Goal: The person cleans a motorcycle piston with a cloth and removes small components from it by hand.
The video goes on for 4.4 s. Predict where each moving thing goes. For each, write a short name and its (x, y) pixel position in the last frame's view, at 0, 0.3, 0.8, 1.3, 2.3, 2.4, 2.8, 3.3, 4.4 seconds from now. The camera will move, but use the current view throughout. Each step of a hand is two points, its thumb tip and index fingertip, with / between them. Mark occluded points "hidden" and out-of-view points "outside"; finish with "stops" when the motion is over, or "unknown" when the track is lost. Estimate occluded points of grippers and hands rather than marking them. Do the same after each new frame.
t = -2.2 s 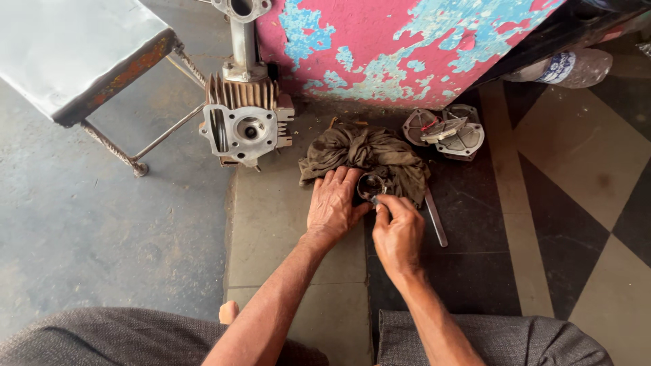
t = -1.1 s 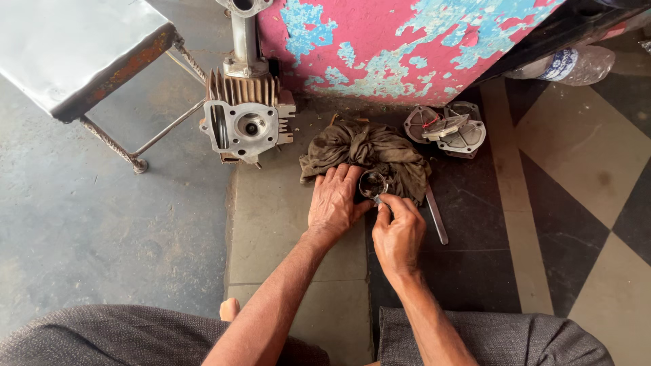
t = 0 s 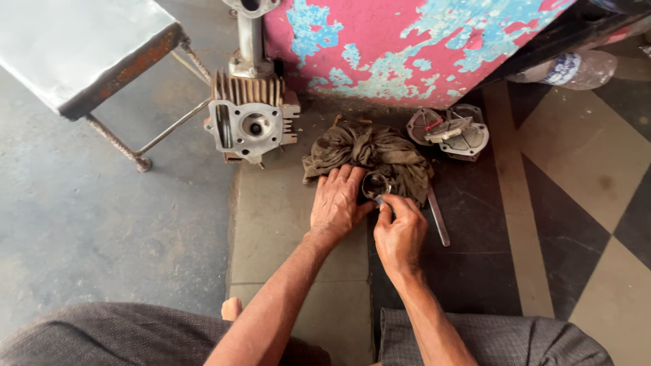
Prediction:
short flat metal scraper blade: (380, 200) (378, 200) (386, 196) (400, 191) (400, 184) (400, 183) (399, 180) (398, 197) (394, 208)
right hand: (385, 202)/(384, 194) (382, 202)/(381, 196) (389, 199)/(386, 193) (403, 193)/(401, 187) (393, 184)/(392, 178) (393, 185)/(390, 178) (404, 182)/(402, 176) (395, 198)/(394, 192) (395, 212)/(394, 206)

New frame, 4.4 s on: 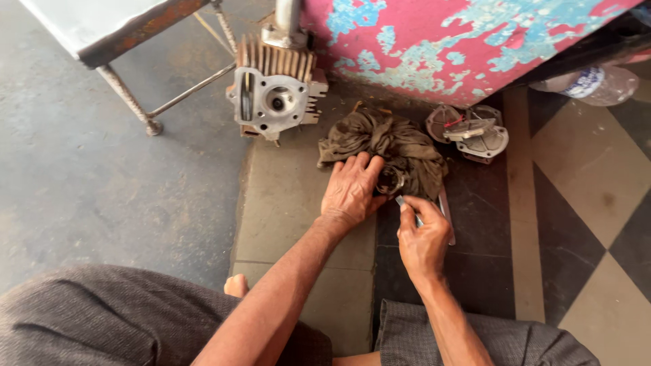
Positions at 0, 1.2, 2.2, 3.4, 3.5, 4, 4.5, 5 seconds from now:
small metal motorcycle piston: (389, 180) (375, 183) (366, 181) (366, 182) (365, 180) (363, 187) (363, 177) (379, 183)
short flat metal scraper blade: (403, 203) (392, 203) (381, 195) (378, 201) (380, 200) (380, 201) (387, 195) (387, 198)
left hand: (382, 200)/(378, 170) (369, 211)/(375, 162) (361, 200)/(360, 166) (361, 198)/(359, 165) (361, 200)/(357, 165) (357, 192)/(352, 170) (354, 191)/(356, 162) (374, 173)/(362, 159)
right hand: (404, 208)/(403, 202) (391, 204)/(389, 195) (383, 203)/(383, 194) (379, 208)/(378, 197) (382, 206)/(379, 197) (378, 204)/(377, 194) (388, 202)/(386, 190) (388, 201)/(386, 193)

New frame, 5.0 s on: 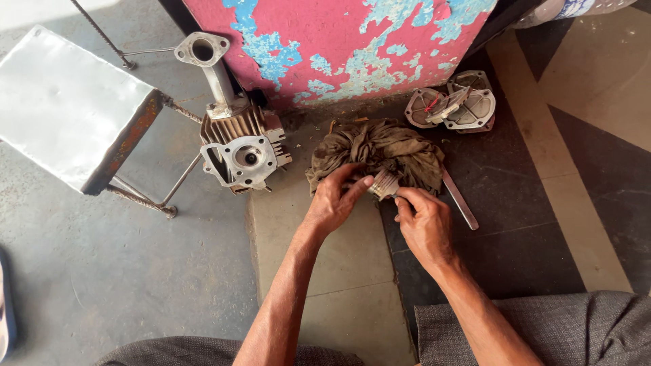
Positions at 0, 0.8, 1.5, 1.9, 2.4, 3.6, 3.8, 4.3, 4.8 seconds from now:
small metal motorcycle piston: (384, 184) (375, 184) (370, 180) (373, 179) (372, 180) (375, 179) stops
short flat metal scraper blade: (397, 196) (393, 195) (390, 194) (379, 193) (379, 190) (395, 184) (390, 186) (386, 179) (398, 192)
right hand: (397, 199)/(394, 191) (400, 202)/(394, 189) (392, 200)/(390, 190) (389, 197)/(383, 188) (389, 195)/(383, 186) (402, 191)/(398, 181) (395, 194)/(391, 183) (389, 189)/(385, 179) (402, 201)/(398, 188)

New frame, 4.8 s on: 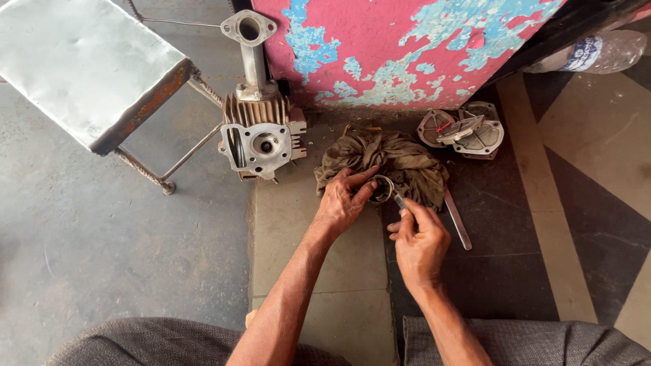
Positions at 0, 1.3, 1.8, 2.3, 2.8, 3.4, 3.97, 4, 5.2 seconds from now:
short flat metal scraper blade: (401, 203) (385, 199) (391, 201) (387, 202) (379, 195) (388, 191) (411, 200) (409, 201) (398, 193)
right hand: (404, 212)/(401, 200) (386, 215)/(384, 197) (393, 219)/(389, 201) (396, 210)/(392, 198) (390, 204)/(381, 194) (403, 203)/(393, 195) (420, 206)/(414, 197) (418, 209)/(413, 198) (401, 197)/(397, 188)

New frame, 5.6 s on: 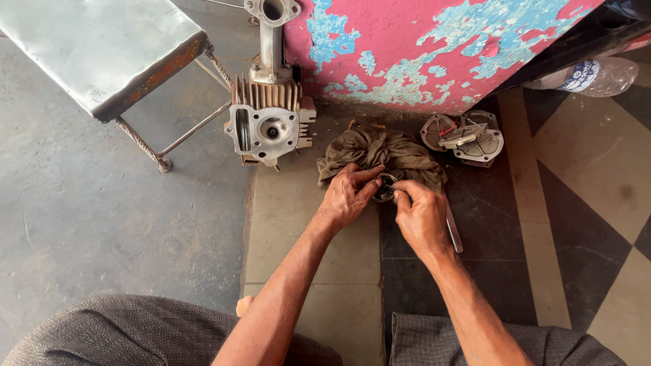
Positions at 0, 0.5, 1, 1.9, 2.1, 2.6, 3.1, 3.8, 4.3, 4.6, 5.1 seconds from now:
small metal motorcycle piston: (384, 187) (386, 188) (380, 197) (375, 196) (368, 200) (371, 198) stops
short flat metal scraper blade: (393, 188) (388, 203) (410, 210) (399, 214) (403, 213) (401, 212) (386, 186) (386, 184) (380, 184) (374, 190) (374, 195)
left hand: (378, 182)/(382, 165) (379, 183)/(380, 167) (372, 181)/(377, 182) (385, 216)/(366, 179) (371, 224)/(365, 186) (378, 221)/(360, 184) (380, 218)/(362, 182) stops
right hand: (395, 188)/(393, 179) (392, 207)/(387, 198) (419, 223)/(416, 209) (407, 226)/(403, 213) (410, 226)/(406, 212) (409, 223)/(405, 210) (397, 190)/(394, 183) (401, 188)/(395, 180) (394, 187)/(389, 181) (385, 197)/(379, 189) (385, 198)/(380, 191)

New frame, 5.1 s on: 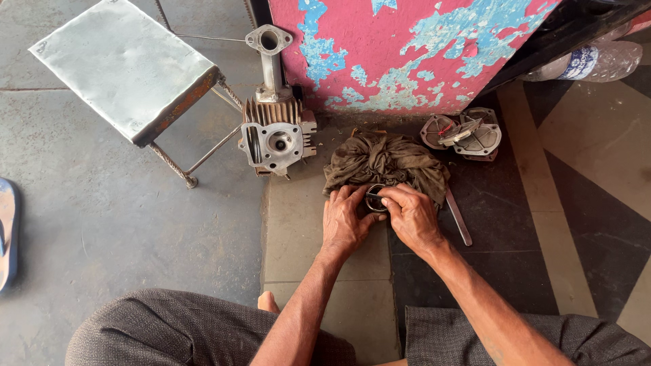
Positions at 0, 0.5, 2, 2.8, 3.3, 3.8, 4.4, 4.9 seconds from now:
short flat metal scraper blade: (375, 196) (375, 193) (401, 195) (400, 195) (396, 197) stops
right hand: (385, 198)/(380, 192) (387, 194)/(383, 189) (411, 195)/(406, 192) (407, 196)/(402, 189) (406, 201)/(399, 193) (400, 201)/(394, 189) (402, 196)/(398, 186) (398, 200)/(394, 188)

